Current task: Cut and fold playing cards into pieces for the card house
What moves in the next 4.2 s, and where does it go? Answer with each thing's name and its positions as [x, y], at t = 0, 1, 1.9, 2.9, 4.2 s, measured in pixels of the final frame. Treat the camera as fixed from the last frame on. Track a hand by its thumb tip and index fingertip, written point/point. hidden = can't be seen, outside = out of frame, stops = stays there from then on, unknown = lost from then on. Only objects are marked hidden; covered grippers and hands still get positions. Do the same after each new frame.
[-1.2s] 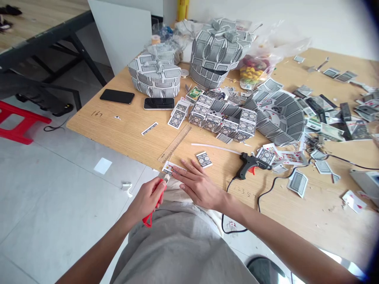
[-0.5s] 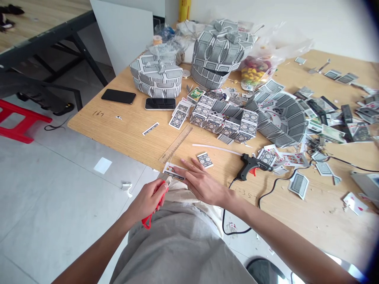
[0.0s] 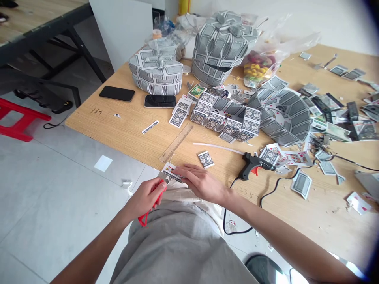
red utility knife: [154, 201] [155, 200] [161, 206] [152, 195] [148, 134]
left hand: [167, 182]/[162, 195] [167, 182]/[162, 195] [173, 186]/[167, 200] [164, 182]/[155, 191] [153, 137]/[153, 126]
right hand: [183, 180]/[171, 172] [183, 178]/[170, 169] [182, 179]/[169, 167] [182, 178]/[169, 169] [194, 188]/[184, 185]

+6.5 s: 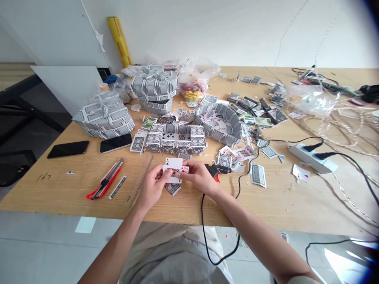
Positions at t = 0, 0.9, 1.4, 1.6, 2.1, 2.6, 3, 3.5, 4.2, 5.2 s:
red face playing card: [180, 170] [174, 169] [174, 171] [174, 172] [174, 172] [174, 171] [173, 172] [174, 176] stops
left hand: [174, 170]/[174, 171] [173, 170]/[172, 168] [173, 171]/[172, 167] [173, 172]/[171, 168] [173, 172]/[171, 168] [173, 172]/[171, 169] [173, 171]/[171, 169] [173, 171]/[171, 172] [173, 172]/[168, 167] [172, 169]/[166, 166]

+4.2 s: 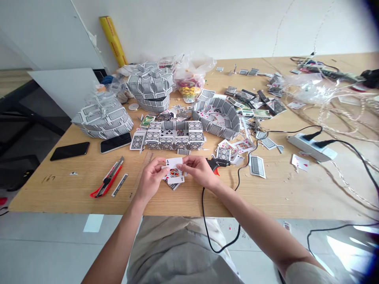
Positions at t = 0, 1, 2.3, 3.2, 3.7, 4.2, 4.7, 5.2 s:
red face playing card: [174, 173] [174, 173] [172, 188] [170, 189] [170, 181] [167, 184] [168, 178] [172, 163]
ace of clubs playing card: [175, 168] [175, 171] [176, 175] [175, 175] [174, 172] [173, 180] [175, 180] [175, 169]
left hand: [172, 168]/[168, 163] [171, 165]/[166, 162] [171, 170]/[171, 175] [169, 170]/[168, 178] [161, 165]/[166, 163] [166, 164]/[171, 162] [164, 160]/[169, 159] [174, 171]/[173, 168]
right hand: [176, 167]/[178, 168] [179, 167]/[175, 165] [173, 168]/[175, 170] [176, 164]/[175, 174] [175, 166]/[174, 170] [170, 180]/[169, 176] [171, 177]/[173, 175] [174, 172]/[175, 164]

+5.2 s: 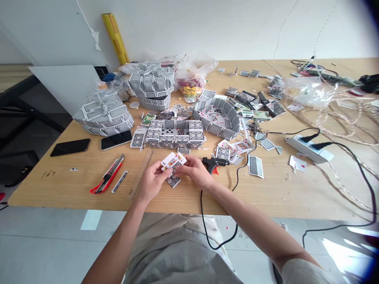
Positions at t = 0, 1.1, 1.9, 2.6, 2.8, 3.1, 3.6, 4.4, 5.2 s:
red face playing card: [172, 161] [172, 168] [173, 170] [171, 167] [171, 166] [173, 169] [173, 171] [171, 169] [170, 169]
ace of clubs playing card: [175, 166] [173, 169] [173, 173] [173, 170] [173, 171] stops
left hand: [174, 168]/[173, 166] [169, 170]/[167, 171] [170, 167]/[171, 168] [172, 165]/[167, 163] [172, 167]/[169, 163] [172, 165]/[171, 170] [172, 166]/[172, 174] [169, 165]/[168, 174] [166, 166]/[165, 175]
right hand: [174, 169]/[175, 162] [174, 166]/[176, 163] [176, 166]/[176, 166] [176, 164]/[173, 161] [173, 166]/[173, 168] stops

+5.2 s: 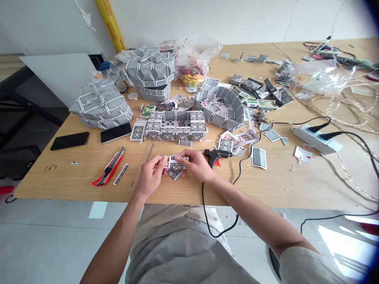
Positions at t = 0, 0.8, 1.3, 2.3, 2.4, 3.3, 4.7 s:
left hand: [167, 158]/[166, 168] [163, 156]/[168, 165] [168, 162]/[171, 163] [174, 162]/[172, 164] [174, 161]/[172, 165] [170, 161]/[166, 162] [173, 161]/[170, 160]

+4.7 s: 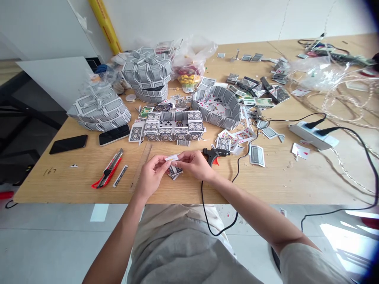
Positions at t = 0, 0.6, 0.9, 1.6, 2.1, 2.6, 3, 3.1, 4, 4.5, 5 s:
red face playing card: [172, 160] [170, 161] [171, 162] [172, 164] [173, 161] [173, 161] [173, 162] [174, 162] [190, 101] [188, 97] [190, 100]
ace of clubs playing card: [174, 168] [173, 169] [174, 169] [176, 166] [175, 166] [175, 166] [176, 167] [176, 166] [200, 99] stops
left hand: [171, 161]/[169, 161] [171, 164]/[169, 162] [171, 162]/[170, 163] [163, 158]/[163, 160] [170, 162]/[171, 163] [170, 162]/[170, 162] [171, 163]/[170, 166] [170, 163]/[169, 166] [181, 100]/[185, 80] [189, 112]/[200, 71] [193, 112]/[205, 69]
right hand: [171, 165]/[173, 164] [171, 164]/[171, 161] [172, 164]/[172, 160] [175, 160]/[173, 161] [178, 160]/[175, 161] [173, 159]/[172, 162] [173, 159]/[175, 167] [173, 158]/[176, 167] [205, 90]/[195, 91] [205, 89]/[201, 96] [207, 88]/[203, 98]

